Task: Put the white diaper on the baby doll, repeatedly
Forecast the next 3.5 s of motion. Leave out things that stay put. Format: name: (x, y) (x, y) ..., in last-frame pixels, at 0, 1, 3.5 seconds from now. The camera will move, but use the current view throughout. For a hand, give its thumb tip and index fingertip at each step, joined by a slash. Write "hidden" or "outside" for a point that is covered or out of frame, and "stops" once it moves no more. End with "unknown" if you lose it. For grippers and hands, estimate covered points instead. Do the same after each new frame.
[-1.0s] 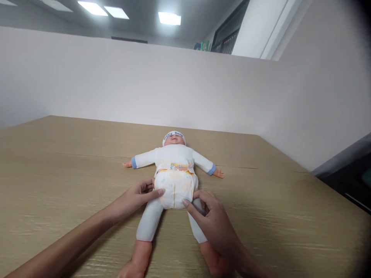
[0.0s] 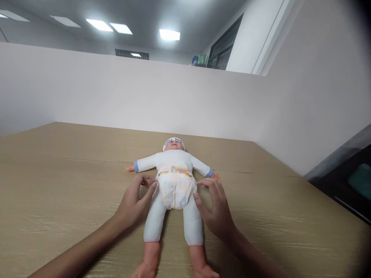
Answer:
baby doll in white outfit: (174, 163) (175, 163) outside
white diaper with orange print: (175, 188) (176, 191) outside
left hand: (156, 182)/(156, 181) (156, 164)/(152, 155) outside
right hand: (196, 192)/(196, 186) (196, 167)/(197, 158) outside

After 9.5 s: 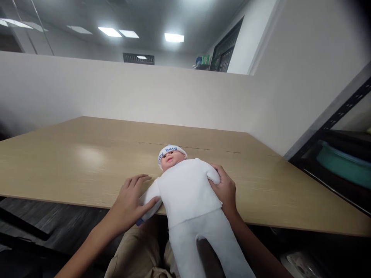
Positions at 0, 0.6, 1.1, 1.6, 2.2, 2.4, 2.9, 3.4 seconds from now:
baby doll in white outfit: (188, 193) (186, 182) (181, 165) (180, 144) stops
left hand: (157, 194)/(153, 179) (147, 178)/(147, 174) (149, 162)/(148, 159) (156, 145)/(153, 142) (159, 145)/(158, 140) (158, 145)/(158, 140) (153, 145)/(152, 141) (152, 143)/(152, 141)
right hand: (207, 175)/(207, 168) (210, 177)/(212, 174) (203, 165)/(206, 165) (198, 148)/(199, 146) (200, 149)/(199, 144) (201, 149)/(200, 145) (205, 151)/(206, 148) (204, 150)/(204, 148)

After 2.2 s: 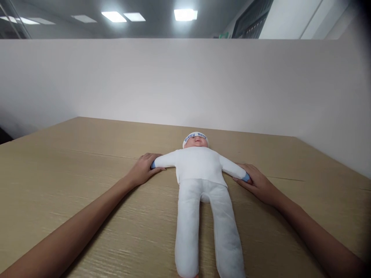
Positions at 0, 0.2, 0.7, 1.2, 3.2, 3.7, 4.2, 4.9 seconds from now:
baby doll in white outfit: (199, 166) (199, 165) (198, 165) (198, 166) (200, 176) stops
left hand: (165, 168)/(164, 158) (164, 168)/(164, 158) (156, 170)/(155, 160) (155, 167)/(155, 159) unknown
right hand: (234, 178)/(230, 167) (235, 177)/(232, 168) (244, 182)/(242, 174) (242, 181)/(239, 173) unknown

